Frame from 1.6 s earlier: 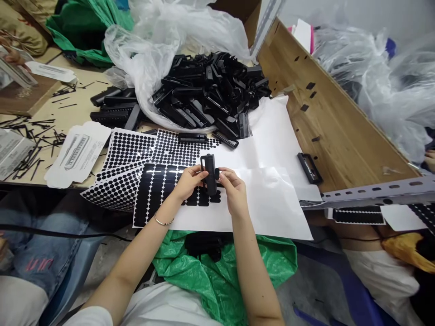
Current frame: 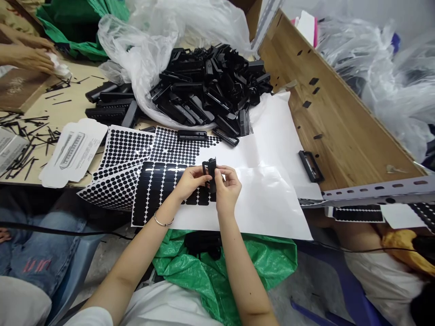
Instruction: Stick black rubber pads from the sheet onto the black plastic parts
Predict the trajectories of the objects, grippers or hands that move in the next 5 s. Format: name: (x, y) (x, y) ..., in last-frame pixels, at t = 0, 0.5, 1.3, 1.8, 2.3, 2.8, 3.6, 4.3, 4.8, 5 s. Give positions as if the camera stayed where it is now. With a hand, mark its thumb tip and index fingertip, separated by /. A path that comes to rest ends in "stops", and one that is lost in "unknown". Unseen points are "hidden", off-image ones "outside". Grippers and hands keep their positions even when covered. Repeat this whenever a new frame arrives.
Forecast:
black plastic part: (210, 176) (212, 179) (216, 182) (213, 246) hidden hidden hidden hidden hidden hidden
black plastic part: (226, 138) (226, 138) (226, 138) (226, 138) (226, 138) (207, 167) (210, 167) (213, 170) stops
oblong black rubber pad: (221, 185) (221, 185) (221, 185) (221, 185) (221, 185) (223, 181) (226, 173) hidden hidden hidden
left hand: (214, 176)/(213, 174) (215, 180)/(214, 177) (214, 178)/(216, 177) (204, 162)/(208, 167) (200, 159)/(203, 159) (206, 166)/(203, 163) (209, 165)/(206, 163) (212, 171)/(208, 164) (212, 173)/(209, 167) (212, 173)/(209, 169)
right hand: (217, 168)/(216, 172) (217, 171)/(227, 176) (216, 182)/(222, 169) (214, 263)/(205, 235) (228, 147)/(231, 135) (217, 179)/(218, 176) (229, 177)/(228, 179) (220, 162)/(217, 165) stops

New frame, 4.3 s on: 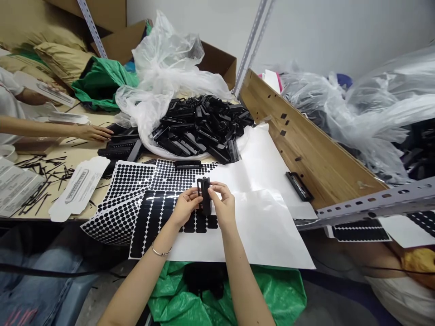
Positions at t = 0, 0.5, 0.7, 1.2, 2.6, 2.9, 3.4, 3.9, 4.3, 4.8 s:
black plastic part: (205, 195) (204, 196) (204, 197) (203, 197) (206, 207) (210, 205) (193, 190) (194, 193) (196, 193) (198, 192)
left hand: (204, 196)/(201, 190) (204, 198)/(202, 192) (204, 198)/(202, 194) (205, 199)/(202, 197) (204, 204)/(205, 198) (206, 204)/(207, 196) (191, 189)/(190, 187) (192, 191)/(192, 186) (192, 191)/(193, 188) (196, 191)/(196, 187)
right hand: (210, 188)/(208, 191) (209, 188)/(207, 190) (208, 189)/(207, 191) (209, 191)/(207, 194) (207, 189)/(204, 185) (204, 199)/(207, 186) (212, 170)/(213, 163) (213, 171)/(208, 171) (212, 170)/(206, 172) (213, 170)/(212, 172)

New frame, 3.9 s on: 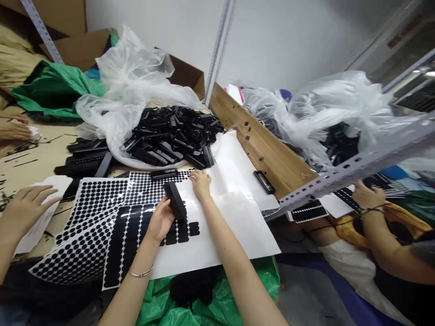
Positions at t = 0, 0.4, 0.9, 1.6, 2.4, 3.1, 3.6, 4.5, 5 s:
black plastic part: (175, 200) (177, 200) (179, 199) (183, 202) (186, 204) (187, 206) (213, 251) (196, 289) hidden
left hand: (173, 198)/(173, 194) (173, 198)/(174, 195) (177, 199)/(176, 195) (184, 203)/(181, 201) (188, 208)/(185, 205) (189, 209)/(187, 204) (175, 194)/(177, 196) stops
right hand: (193, 176)/(187, 176) (192, 176)/(186, 177) (192, 175)/(191, 177) (189, 201)/(189, 204) (190, 205)/(199, 204) (189, 208)/(188, 201) (219, 253)/(216, 237) (203, 295)/(197, 280) (182, 177)/(182, 167)

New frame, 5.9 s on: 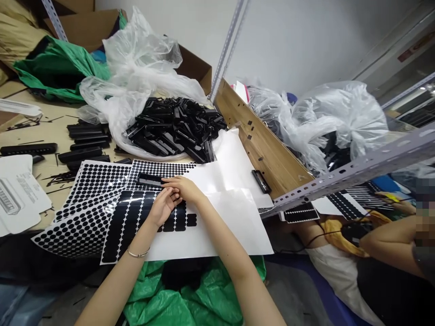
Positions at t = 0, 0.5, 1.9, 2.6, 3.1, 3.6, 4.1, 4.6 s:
black plastic part: (152, 180) (199, 173) (179, 190) (183, 201) (183, 200) (187, 205) (178, 191) (177, 192)
left hand: (173, 186)/(174, 187) (162, 183)/(168, 181) (185, 196)/(183, 188) (188, 203)/(189, 196) (189, 204)/(190, 198) (191, 207)/(193, 201) (179, 192)/(180, 187) (180, 192)/(182, 186)
right hand: (174, 189)/(161, 188) (203, 185)/(201, 187) (185, 198)/(184, 199) (194, 200)/(192, 202) (192, 201)/(192, 203) (188, 203)/(197, 199) (192, 216)/(189, 216) (193, 214)/(189, 216)

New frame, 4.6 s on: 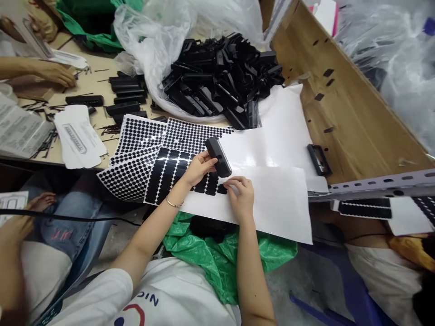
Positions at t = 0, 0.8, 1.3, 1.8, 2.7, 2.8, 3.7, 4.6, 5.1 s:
black plastic part: (218, 157) (224, 161) (231, 172) (249, 156) (253, 151) (254, 153) (251, 152) (253, 153) (241, 170)
oblong black rubber pad: (222, 186) (249, 177) hidden hidden hidden hidden hidden hidden hidden
left hand: (219, 158)/(220, 153) (226, 164)/(226, 157) (224, 176)/(223, 162) unknown
right hand: (228, 184)/(223, 185) (250, 181)/(247, 177) (225, 185)/(235, 187) (239, 164)/(248, 168) (241, 159)/(251, 165) (241, 159)/(252, 165) (237, 163)/(249, 164) (241, 162)/(250, 166) (240, 190)/(242, 188)

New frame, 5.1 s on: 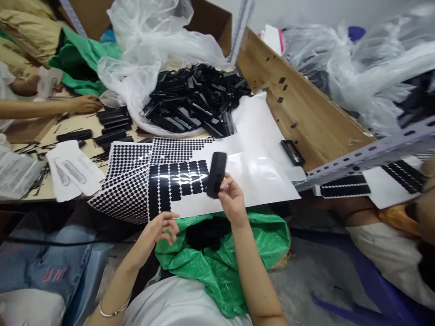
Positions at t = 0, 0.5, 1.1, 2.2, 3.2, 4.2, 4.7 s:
black plastic part: (216, 174) (195, 209) (195, 176) (192, 177) (186, 173) (195, 178) (196, 180)
left hand: (163, 218)/(179, 218) (193, 211)/(195, 203) (195, 181)/(194, 177) (193, 182)/(192, 178) (190, 181)/(187, 176) outside outside
right hand: (217, 191)/(220, 189) (202, 225)/(204, 222) (202, 186)/(203, 189) (200, 185)/(200, 188) (195, 186)/(196, 187) (198, 188)/(202, 189) (201, 192)/(203, 192)

